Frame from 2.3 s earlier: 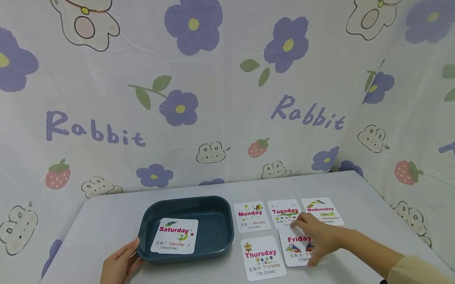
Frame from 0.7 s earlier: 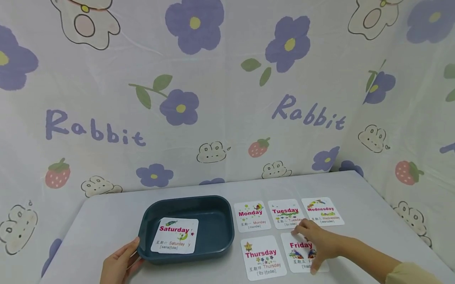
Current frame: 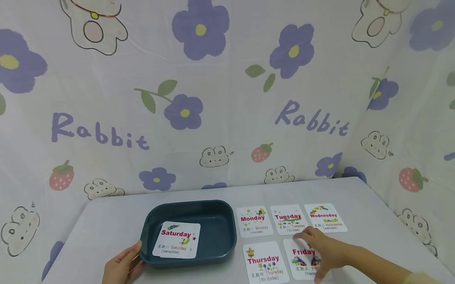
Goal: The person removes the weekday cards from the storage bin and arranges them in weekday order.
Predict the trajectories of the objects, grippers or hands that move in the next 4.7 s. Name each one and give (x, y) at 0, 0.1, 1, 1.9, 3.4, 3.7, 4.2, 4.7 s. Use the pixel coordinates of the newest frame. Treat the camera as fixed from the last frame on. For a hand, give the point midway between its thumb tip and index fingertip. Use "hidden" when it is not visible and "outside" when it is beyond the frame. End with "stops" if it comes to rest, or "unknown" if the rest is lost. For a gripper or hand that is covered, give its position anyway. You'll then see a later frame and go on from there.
right hand: (298, 246) (297, 242) (267, 220) (230, 215) (192, 226) (187, 229) (186, 230) (181, 230)

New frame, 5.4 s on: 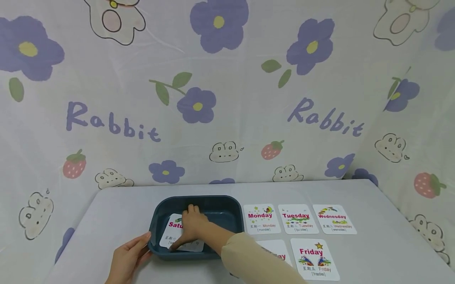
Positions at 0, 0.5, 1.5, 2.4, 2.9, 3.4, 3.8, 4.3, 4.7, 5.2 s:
Saturday flashcard: (183, 233) (182, 234) (182, 234) (181, 228) (185, 221) (186, 222) (196, 223) (218, 219) (231, 214) (255, 211)
right hand: (187, 223) (185, 225) (185, 223) (184, 220) (189, 213) (188, 213) (197, 215) (215, 211) (227, 207) (249, 204)

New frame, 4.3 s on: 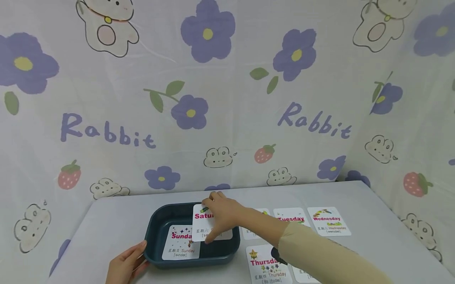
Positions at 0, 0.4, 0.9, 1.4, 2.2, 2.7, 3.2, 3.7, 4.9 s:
Saturday flashcard: (213, 222) (225, 217) (250, 214) (269, 210) (298, 222) (325, 235) (343, 253) (351, 256) (353, 258)
right hand: (210, 215) (221, 210) (244, 207) (260, 204) (289, 215) (310, 228) (325, 243) (332, 247) (334, 248)

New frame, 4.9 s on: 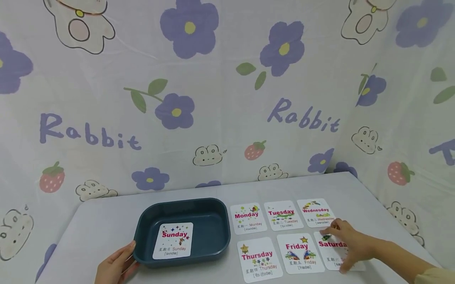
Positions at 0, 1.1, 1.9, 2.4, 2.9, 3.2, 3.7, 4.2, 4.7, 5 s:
right hand: (322, 241) (312, 223) (271, 207) (235, 202) (218, 201) (212, 205) (195, 217) (187, 224) (181, 230) (182, 231)

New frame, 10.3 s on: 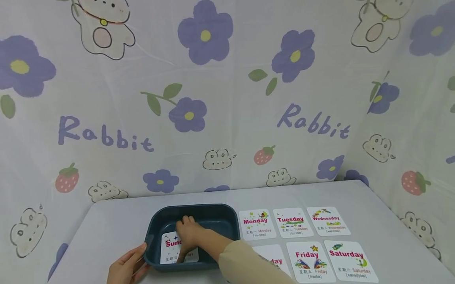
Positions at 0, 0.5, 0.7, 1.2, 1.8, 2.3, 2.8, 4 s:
Sunday flashcard: (179, 246) (181, 246) (180, 246) (177, 247) (177, 248) (180, 243) (190, 228) (241, 229)
right hand: (187, 237) (188, 235) (188, 236) (185, 239) (187, 240) (188, 232) (196, 220) (243, 222)

